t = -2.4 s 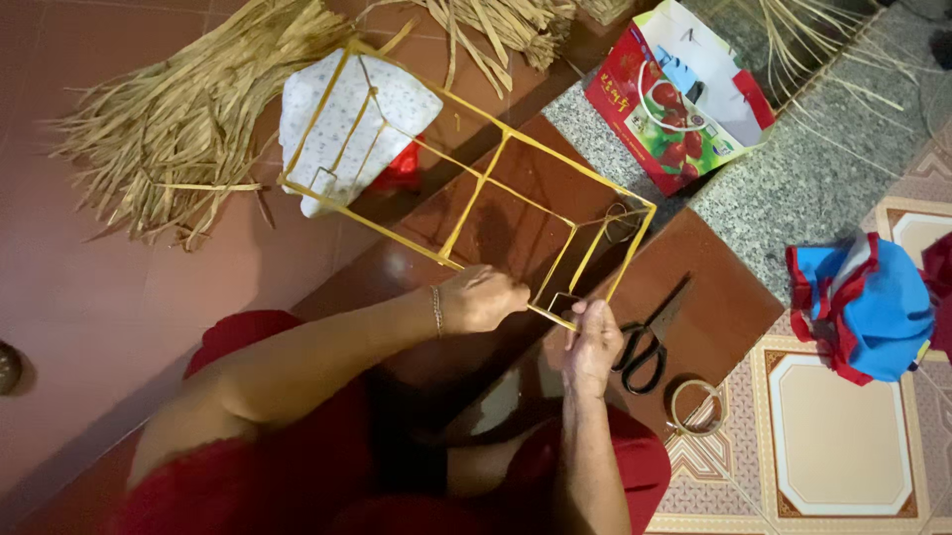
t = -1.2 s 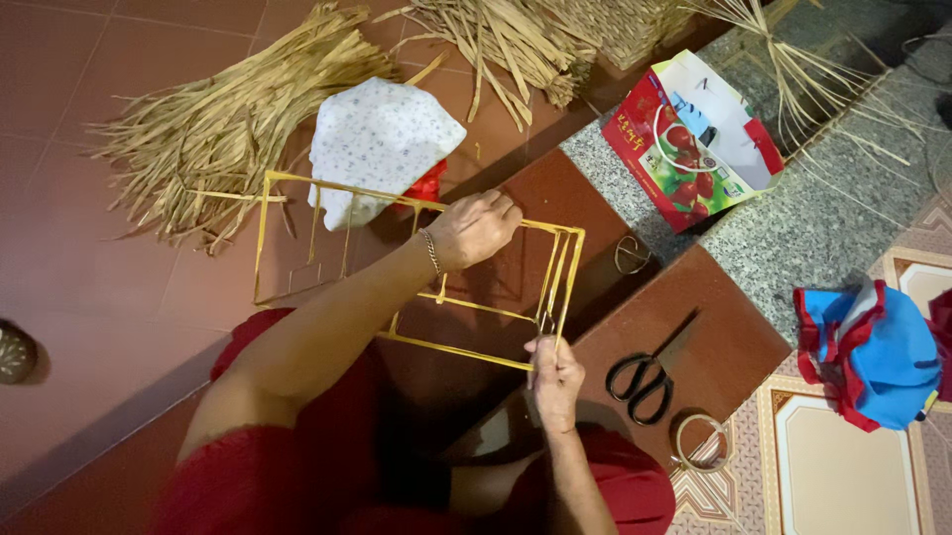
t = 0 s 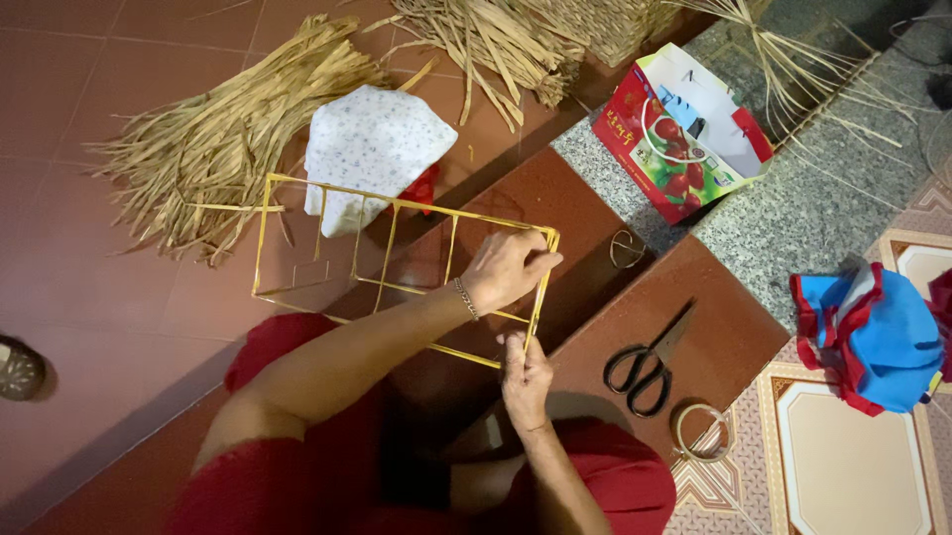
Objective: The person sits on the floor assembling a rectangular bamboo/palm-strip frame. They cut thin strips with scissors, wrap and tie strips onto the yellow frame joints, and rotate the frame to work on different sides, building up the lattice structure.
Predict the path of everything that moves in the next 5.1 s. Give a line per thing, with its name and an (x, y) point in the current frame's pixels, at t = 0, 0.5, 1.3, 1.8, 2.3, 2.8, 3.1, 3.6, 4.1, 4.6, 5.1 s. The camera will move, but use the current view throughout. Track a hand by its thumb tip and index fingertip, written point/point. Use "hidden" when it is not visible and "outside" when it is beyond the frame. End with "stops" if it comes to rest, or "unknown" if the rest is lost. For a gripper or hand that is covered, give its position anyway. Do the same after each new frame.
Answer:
yellow rectangular basket frame: (405, 270) (461, 238) (552, 239) (542, 249) (487, 262) (480, 262) (477, 256) (487, 248) (489, 252) (488, 222) (488, 218)
left hand: (557, 257)/(544, 257) (535, 258)/(542, 263) (463, 151)/(470, 151) (475, 182)/(447, 119) (501, 207)/(497, 198) (492, 213)/(466, 220) (484, 215)/(476, 214) (489, 236)/(485, 248) (492, 243)/(479, 249) (473, 254)/(467, 253) (477, 243)/(462, 256)
right hand: (514, 340)/(502, 341) (513, 343)/(511, 317) (627, 335)/(613, 341) (607, 342)/(592, 349) (559, 350)/(549, 351) (553, 349)/(541, 351) (542, 350)/(534, 350) (558, 340)/(547, 335) (568, 338)/(548, 336) (558, 338)/(550, 322) (555, 339)/(550, 316)

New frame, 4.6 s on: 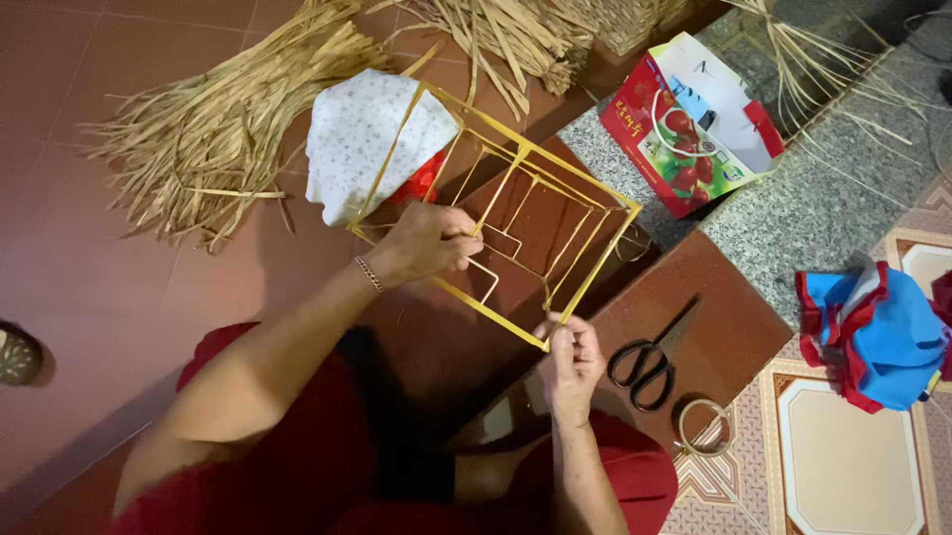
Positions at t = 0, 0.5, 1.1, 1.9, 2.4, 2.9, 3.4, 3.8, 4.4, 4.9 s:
yellow rectangular basket frame: (494, 213) (494, 209) (492, 212) (454, 163) (494, 176) (490, 202) (498, 228) (463, 250) (428, 269) (444, 257)
left hand: (478, 246)/(472, 244) (482, 234)/(466, 247) (511, 267)/(506, 243) (493, 192)/(494, 200) (316, 97)/(329, 133) (307, 94)/(321, 107) (406, 155)/(381, 102) (516, 215)/(513, 203) (554, 246)/(548, 250) (554, 272)/(540, 296)
right hand: (562, 331)/(554, 315) (558, 333)/(554, 309) (556, 332)/(552, 333) (546, 305)/(556, 292) (606, 296)/(601, 280) (619, 314)/(603, 301) (616, 326)/(594, 327) (590, 338)/(570, 340) (552, 345)/(538, 346) (562, 344)/(546, 352)

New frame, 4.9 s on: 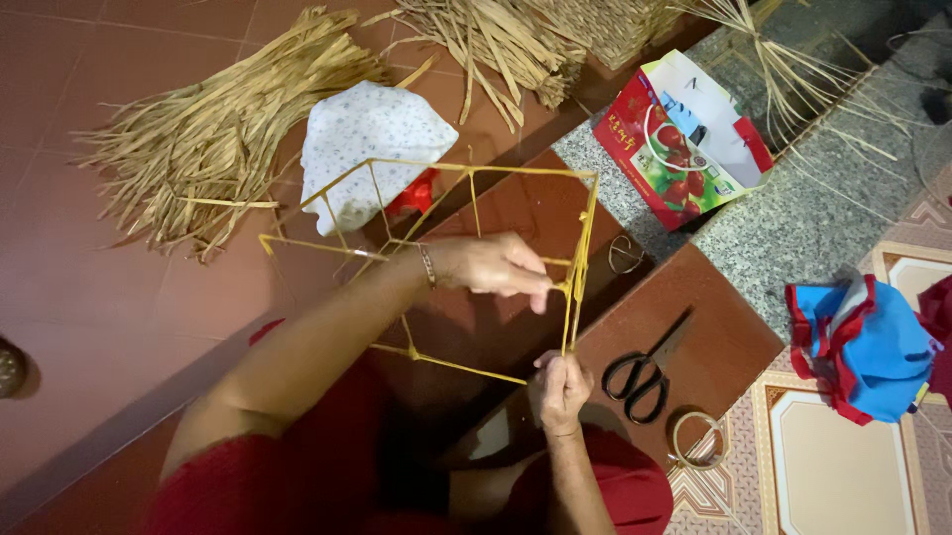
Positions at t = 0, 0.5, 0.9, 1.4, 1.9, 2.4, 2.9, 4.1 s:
yellow rectangular basket frame: (439, 267) (483, 234) (558, 235) (548, 251) (575, 258) (557, 257) (570, 257) (589, 259)
left hand: (549, 284)/(534, 308) (558, 330)/(529, 324) (527, 339)/(489, 328) (531, 251)/(532, 225) (527, 256)/(531, 260) (519, 282)/(530, 292) (513, 266)/(506, 271) (500, 251)/(509, 242)
right hand: (557, 355)/(540, 363) (601, 326)/(602, 304) (640, 328)/(621, 306) (627, 332)/(597, 331) (628, 343)/(600, 345) (624, 344)/(601, 352) (619, 340)/(595, 348) (613, 341)/(608, 352)

